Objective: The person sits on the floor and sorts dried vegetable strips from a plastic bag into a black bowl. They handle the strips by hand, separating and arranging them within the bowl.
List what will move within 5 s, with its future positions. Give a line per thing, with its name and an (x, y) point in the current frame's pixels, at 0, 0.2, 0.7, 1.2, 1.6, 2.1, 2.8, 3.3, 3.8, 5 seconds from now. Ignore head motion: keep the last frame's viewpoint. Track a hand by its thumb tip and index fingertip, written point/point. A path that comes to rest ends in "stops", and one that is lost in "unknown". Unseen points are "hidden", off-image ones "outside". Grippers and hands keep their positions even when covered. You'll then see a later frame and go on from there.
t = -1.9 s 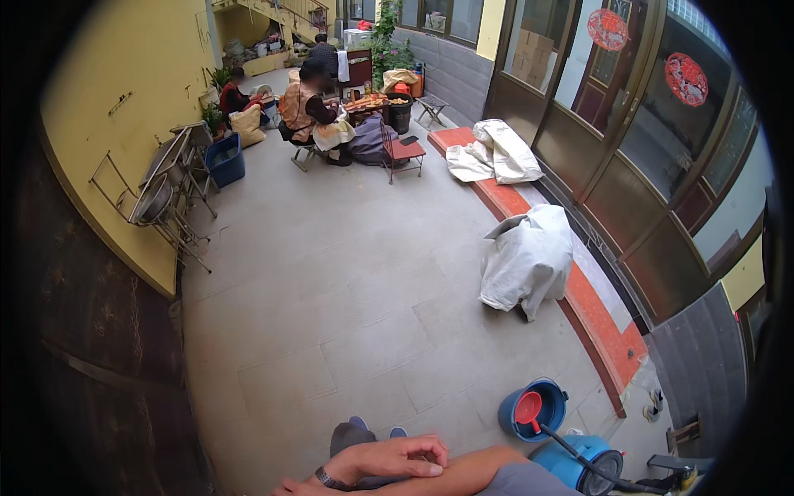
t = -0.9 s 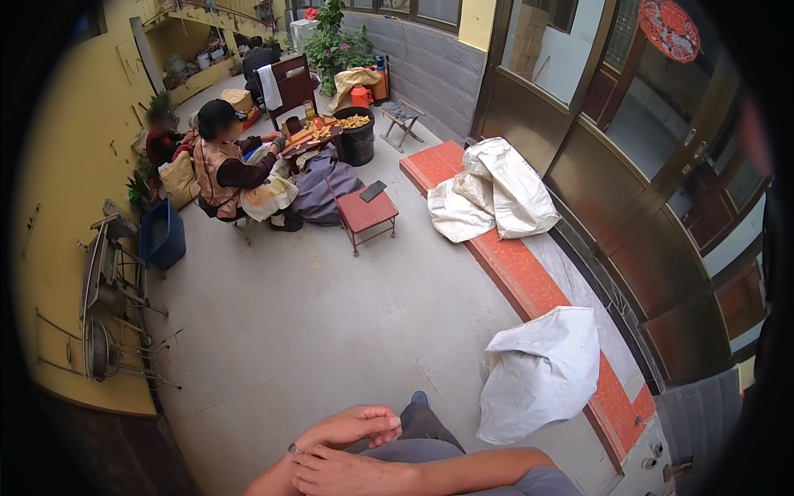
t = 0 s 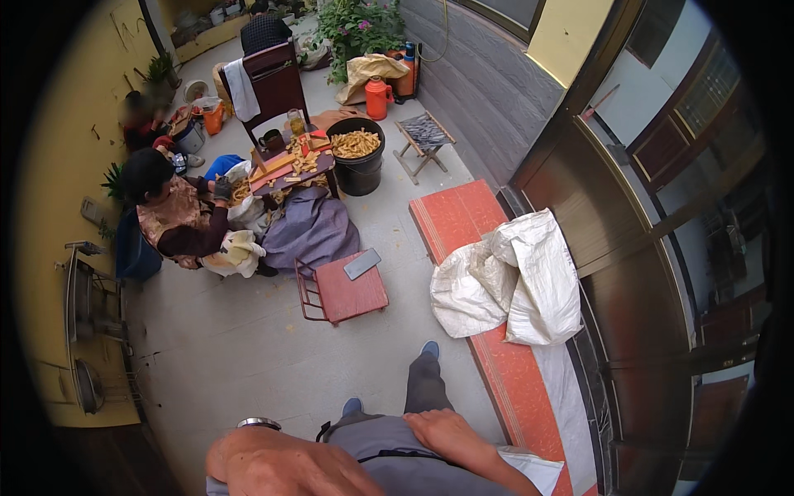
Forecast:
left hand: outside outside/(570, 445) (546, 143)/(580, 125) (528, 58)/(550, 57) (436, 76)/(453, 72) (354, 36)/(361, 38) (346, 44)/(347, 48) (340, 73)/(342, 78) (382, 127)/(383, 134) (379, 170)/(374, 175)
right hand: (416, 426)/(413, 418) (465, 360)/(462, 352) (478, 304)/(476, 299) (499, 217)/(496, 214) (486, 196)/(483, 198) (409, 109)/(407, 111) (385, 65)/(385, 68) (376, 71)/(375, 75) (372, 96)/(371, 98) (361, 111)/(357, 114)

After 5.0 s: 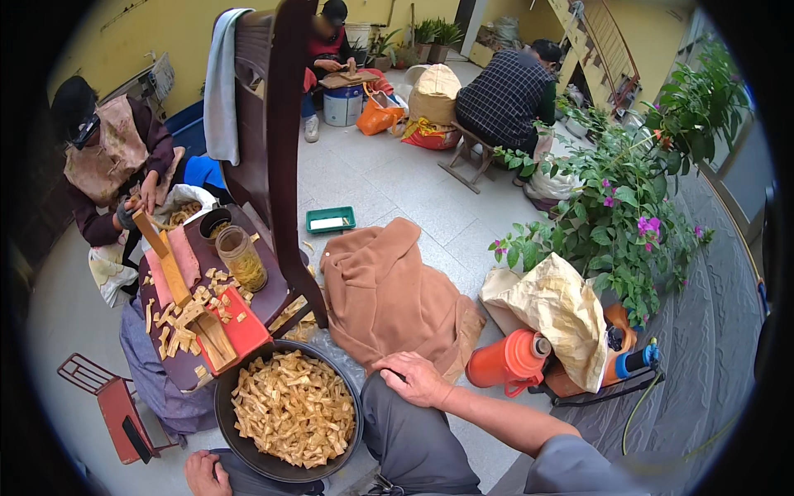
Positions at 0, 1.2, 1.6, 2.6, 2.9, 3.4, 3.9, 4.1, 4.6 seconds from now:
brown coat with satin lining: (395, 298) (395, 298) (388, 294) (367, 285) stops
clear plastic bag: (337, 353) (337, 353) (337, 353) (335, 349) (330, 345) (355, 329) (355, 332) (337, 339) (337, 339)
left hand: (220, 468)/(215, 457) (206, 478)/(193, 465) (204, 488)/(190, 474) stops
right hand: (385, 376)/(377, 367) (366, 394)/(378, 385) (451, 296)/(447, 293) (365, 365)/(360, 360) (341, 368)/(335, 345) (376, 294)/(375, 302) (373, 305)/(379, 294) (352, 364)/(358, 359) (361, 409)/(361, 413)

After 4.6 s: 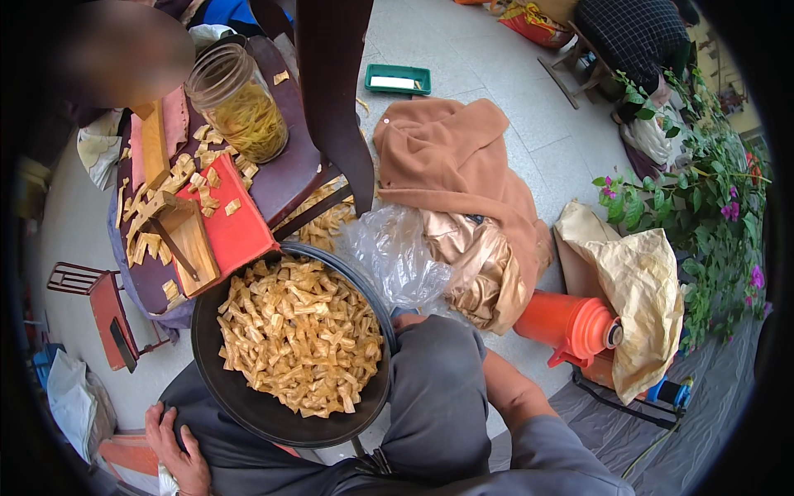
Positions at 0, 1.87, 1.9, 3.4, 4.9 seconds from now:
bundle of long yellow dried strips: hidden (403, 238) (403, 238) (405, 240) (381, 275)
left hand: (180, 430)/(169, 413) (186, 425)/(171, 405) (185, 425)/(171, 405) (178, 427)/(169, 411) (254, 428)/(245, 409)
right hand: (390, 334)/(388, 337) (398, 247)/(398, 231) (396, 249)/(396, 233) (396, 240)/(401, 221) (351, 283)/(383, 274)

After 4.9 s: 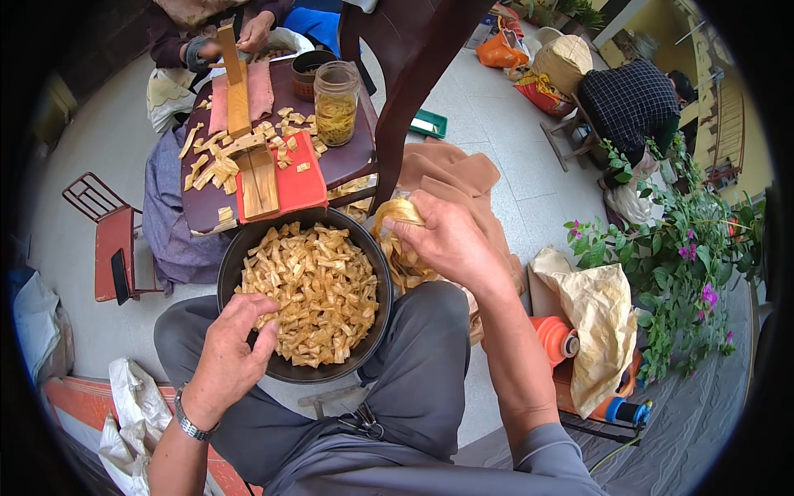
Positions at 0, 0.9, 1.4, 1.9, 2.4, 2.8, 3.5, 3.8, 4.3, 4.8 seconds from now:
clear plastic bag: hidden hidden (404, 223) (404, 223) (400, 235) (411, 244) (396, 237) (393, 246) (404, 222) (404, 222)
bundle of long yellow dried strips: (399, 236) (281, 288) (221, 298) (294, 258) (313, 273) (320, 354) (339, 294) (328, 287) (344, 277) (299, 266)
left hand: (273, 330)/(272, 309) (279, 354)/(278, 323) (155, 343)/(136, 319) (234, 312)/(218, 305) (286, 327)/(268, 322) (272, 412)/(271, 388) (289, 327)/(294, 310) (264, 314)/(277, 287) (314, 307)/(313, 296) (254, 327)/(245, 350)
right hand: (392, 217)/(408, 222) (338, 257)/(327, 247) (382, 321)/(369, 238) (378, 299)/(377, 284) (411, 295)/(403, 289) (434, 239)/(426, 210) (412, 283)/(412, 263) (438, 274)/(434, 259) (426, 260)/(422, 230) (405, 212)/(391, 191)

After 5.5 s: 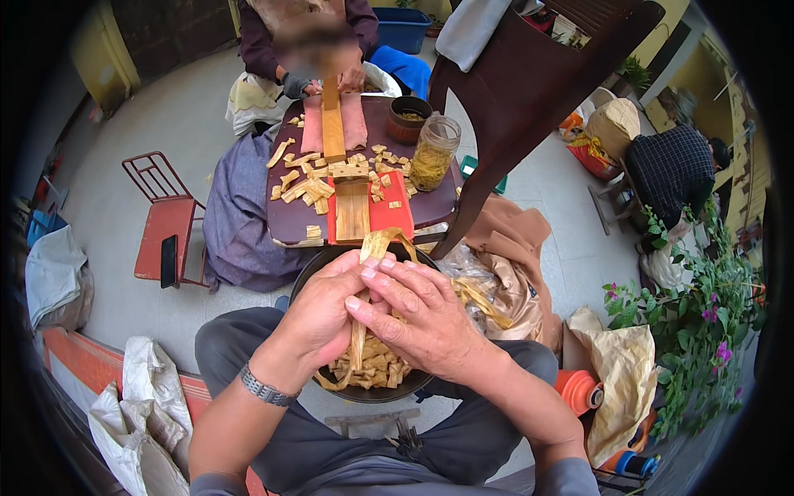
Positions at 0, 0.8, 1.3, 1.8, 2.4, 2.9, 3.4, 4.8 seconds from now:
bundle of long yellow dried strips: (370, 279) (381, 281) (378, 289) (382, 287) (378, 271) (372, 277) (384, 253) (364, 335)
left hand: (369, 264)/(387, 253) (383, 312)/(393, 318) (369, 297)/(372, 295) (370, 289)/(384, 278) (368, 270)/(373, 260) (368, 266)/(369, 248) (323, 242)/(317, 240) (358, 346)/(346, 347)
right hand: (385, 327)/(349, 303) (375, 288)/(379, 276) (386, 274)/(396, 283) (389, 287)/(394, 296) (388, 263)/(381, 270) (374, 275)/(369, 272) (404, 260)/(400, 263) (384, 341)/(384, 335)

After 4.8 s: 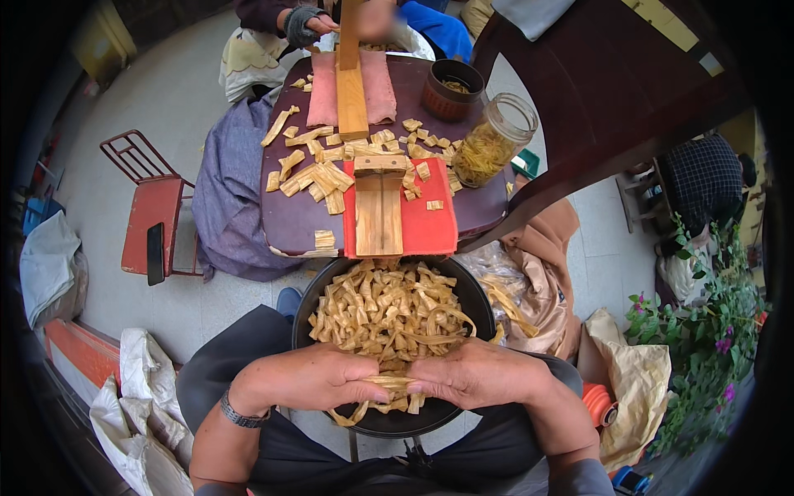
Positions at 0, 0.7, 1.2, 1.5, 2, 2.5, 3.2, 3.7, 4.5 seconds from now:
bundle of long yellow dried strips: (391, 381) (382, 209) (350, 246) (378, 250) (373, 287) (392, 340) (407, 317) (403, 316) (403, 288)
left hand: (384, 397)/(367, 390) (355, 221)/(359, 203) (347, 212)/(359, 218) (342, 220)/(366, 216) (345, 236)/(362, 247) (380, 266)/(422, 298) (393, 344)/(394, 350) (389, 317)/(395, 296) (392, 302)/(406, 260)
right hand: (416, 392)/(416, 380) (428, 215)/(414, 194) (423, 224)/(414, 223) (374, 272)/(373, 240) (385, 317)/(384, 297) (408, 342)/(397, 322) (408, 313)/(405, 288) (408, 296)/(413, 314) (413, 291)/(416, 288)

